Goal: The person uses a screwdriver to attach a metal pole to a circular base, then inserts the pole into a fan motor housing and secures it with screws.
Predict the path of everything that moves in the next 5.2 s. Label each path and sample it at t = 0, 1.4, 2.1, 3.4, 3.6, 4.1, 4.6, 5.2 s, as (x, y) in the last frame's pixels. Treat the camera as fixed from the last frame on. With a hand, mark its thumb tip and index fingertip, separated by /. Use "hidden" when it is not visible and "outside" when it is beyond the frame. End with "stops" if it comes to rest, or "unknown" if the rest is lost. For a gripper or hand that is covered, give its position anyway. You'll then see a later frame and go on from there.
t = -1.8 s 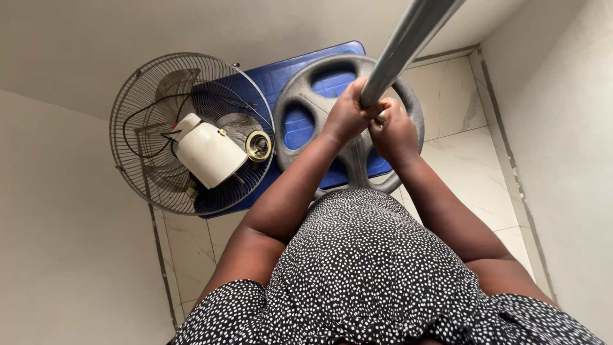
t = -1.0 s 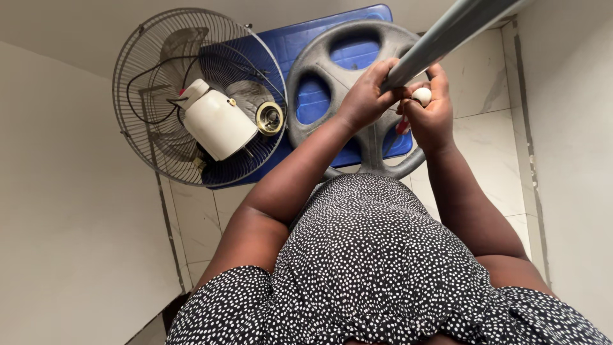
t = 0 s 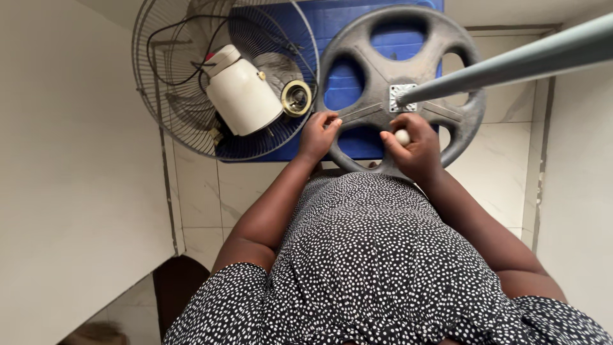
stars-and-stripes screwdriver: (401, 140) (247, 141) (240, 134) (328, 105) (331, 105) (336, 117) (348, 131) (370, 129)
small metal screw: hidden hidden hidden (420, 131) (419, 131) (417, 122) (411, 120) hidden
left hand: (340, 120)/(337, 114) (258, 143)/(255, 134) (252, 137)/(246, 126) (327, 107)/(327, 91) (332, 107)/(330, 92) (350, 123)/(346, 106) (368, 142)/(367, 130) (388, 139)/(391, 127)
right hand: (385, 136)/(395, 125) (287, 99)/(288, 98) (282, 97)/(285, 93) (427, 139)/(427, 131) (424, 136)/(425, 129) (427, 118)/(418, 121) (420, 115)/(414, 118) (460, 113)/(451, 97)

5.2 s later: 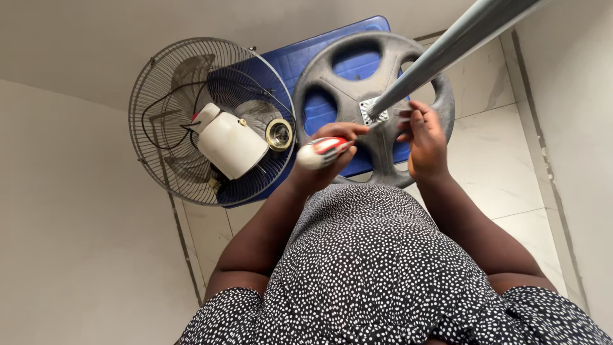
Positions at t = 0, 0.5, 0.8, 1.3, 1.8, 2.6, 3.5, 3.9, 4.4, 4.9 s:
stars-and-stripes screwdriver: (335, 146) (402, 146) (413, 137) (404, 128) (395, 123) (384, 124) (382, 124) (377, 125) (386, 125) (377, 129)
left hand: (354, 151)/(352, 139) (403, 155)/(412, 132) (389, 125)/(394, 103) (363, 110)/(367, 97) (359, 138)/(363, 125) (370, 131)/(365, 125) (367, 130)/(365, 124) (364, 123)/(363, 121) (367, 128)/(364, 127) (362, 128)/(365, 127)
right hand: (419, 112)/(410, 100) (389, 163)/(397, 128) (412, 152)/(429, 126) (402, 138)/(419, 117) (394, 132)/(409, 111) (380, 135)/(396, 105) (373, 132)/(396, 119) (378, 138)/(378, 112) (374, 128)/(397, 115) (389, 139)/(389, 122)

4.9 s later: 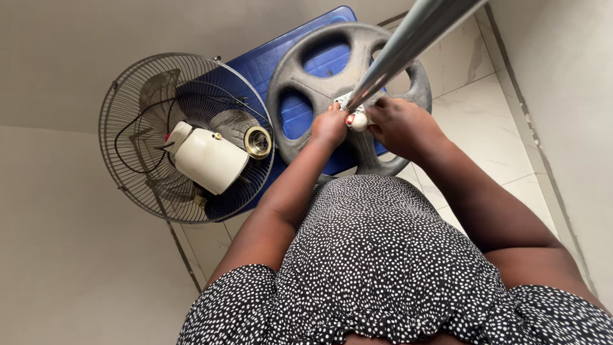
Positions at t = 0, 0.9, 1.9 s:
right hand: (367, 129)/(366, 112) (348, 126)/(374, 114) (345, 126)/(362, 109)

